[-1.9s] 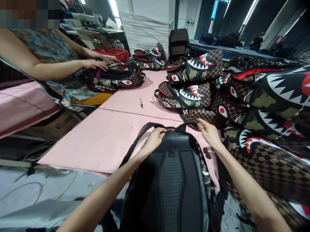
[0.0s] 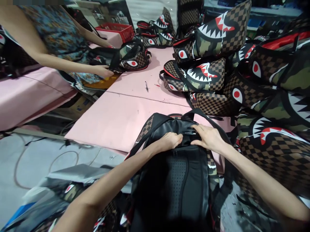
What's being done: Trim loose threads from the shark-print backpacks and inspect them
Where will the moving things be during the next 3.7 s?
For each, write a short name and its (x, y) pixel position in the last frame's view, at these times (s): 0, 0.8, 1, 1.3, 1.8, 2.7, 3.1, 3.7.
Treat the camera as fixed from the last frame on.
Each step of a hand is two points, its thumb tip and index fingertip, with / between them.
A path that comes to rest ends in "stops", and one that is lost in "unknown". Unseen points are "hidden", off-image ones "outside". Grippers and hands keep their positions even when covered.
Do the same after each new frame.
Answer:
shark-print checkered backpack (first): (172, 177) (171, 170) (172, 169) (171, 168) (171, 168) (170, 170) stops
small dark thread snips: (192, 133) (190, 136) (189, 137) (185, 137) (184, 138) (183, 139) stops
left hand: (180, 141)/(179, 141) (179, 141)/(176, 143) (178, 140)/(176, 142) (176, 140)/(175, 143) (175, 138)/(175, 144) (166, 158)/(175, 153) stops
right hand: (191, 141)/(192, 130) (191, 137)/(191, 136) (189, 138)/(190, 137) (185, 138)/(185, 137) (185, 136)/(185, 137) (185, 139)/(185, 138) (184, 139)/(185, 139) (183, 142)/(185, 141)

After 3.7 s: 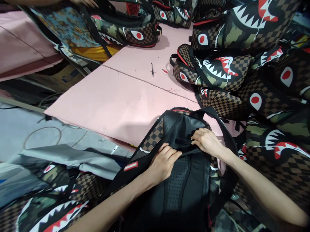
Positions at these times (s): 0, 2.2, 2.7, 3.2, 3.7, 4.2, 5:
shark-print checkered backpack (first): (177, 174) (183, 189) (184, 196) (179, 197) (180, 198) (184, 210) (177, 199)
small dark thread snips: (191, 140) hidden hidden hidden hidden (218, 172) outside
left hand: (173, 158)/(183, 155) (170, 185)/(176, 178) (171, 185)/(177, 180) (178, 171)/(176, 173) (175, 166)/(175, 171) (180, 181)/(176, 197) outside/(151, 221)
right hand: (192, 142)/(193, 141) (188, 174)/(190, 174) (195, 162)/(193, 165) (193, 171)/(193, 167) (191, 172)/(189, 171) (211, 178)/(210, 164) outside

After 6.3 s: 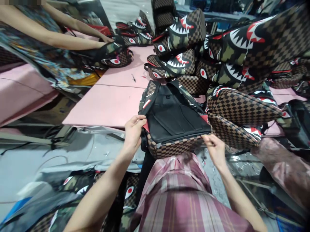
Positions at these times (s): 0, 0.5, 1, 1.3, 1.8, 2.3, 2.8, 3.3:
shark-print checkered backpack (first): (173, 119) (171, 125) (163, 127) (163, 128) (164, 131) (164, 133) (162, 131) (163, 130)
small dark thread snips: (182, 155) (159, 161) (200, 153) (199, 140) (199, 144) (199, 144) (196, 145) (195, 144)
left hand: (147, 121)/(144, 118) (145, 132)/(142, 130) (135, 143)/(134, 143) (142, 142)/(140, 137) (153, 164)/(153, 162) (149, 157)/(152, 157) (135, 132)/(137, 131) (147, 142)/(146, 145)
right hand: (207, 136)/(203, 138) (157, 157)/(157, 160) (199, 152)/(198, 154) (193, 139)/(195, 139) (192, 144)/(195, 144) (192, 143)/(196, 143) stops

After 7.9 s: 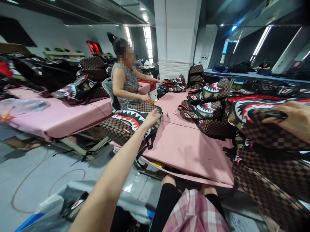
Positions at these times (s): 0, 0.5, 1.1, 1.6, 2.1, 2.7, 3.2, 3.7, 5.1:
shark-print checkered backpack (second): hidden (220, 175) (189, 187) (188, 186) (193, 170) (194, 165) (194, 164) (194, 181) (193, 183)
small dark thread snips: hidden hidden (229, 197) (229, 201) hidden hidden hidden hidden (219, 161)

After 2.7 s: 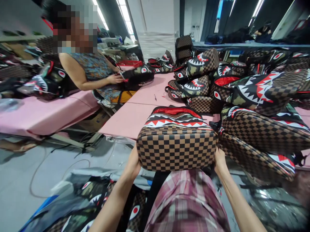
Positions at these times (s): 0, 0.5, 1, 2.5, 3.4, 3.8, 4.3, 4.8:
shark-print checkered backpack (second): (177, 139) (176, 138) (181, 152) (177, 153) (178, 158) (180, 159) (177, 160) (175, 158)
left hand: (141, 141)/(146, 144) (141, 141)/(147, 144) (149, 171)/(154, 168) unknown
right hand: (213, 144)/(209, 146) (212, 144)/(209, 148) (213, 164)/(209, 165) (199, 134)/(198, 135) (199, 139)/(197, 139) (199, 138)/(199, 131) (196, 138)/(194, 134) (200, 142)/(196, 143)

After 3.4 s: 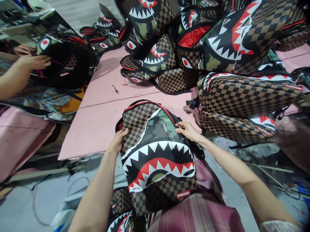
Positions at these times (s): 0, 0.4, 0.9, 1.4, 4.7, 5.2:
shark-print checkered backpack (second): (157, 158) (159, 159) (155, 163) (151, 163) (145, 154) (147, 150)
left hand: (131, 130)/(131, 129) (131, 129)/(133, 129) (127, 130)/(132, 129) (120, 133)/(123, 130) (122, 188)/(123, 169) (163, 169)/(163, 156)
right hand: (175, 130)/(174, 129) (175, 128)/(173, 120) (171, 129)/(169, 124) (176, 134)/(172, 135) unknown

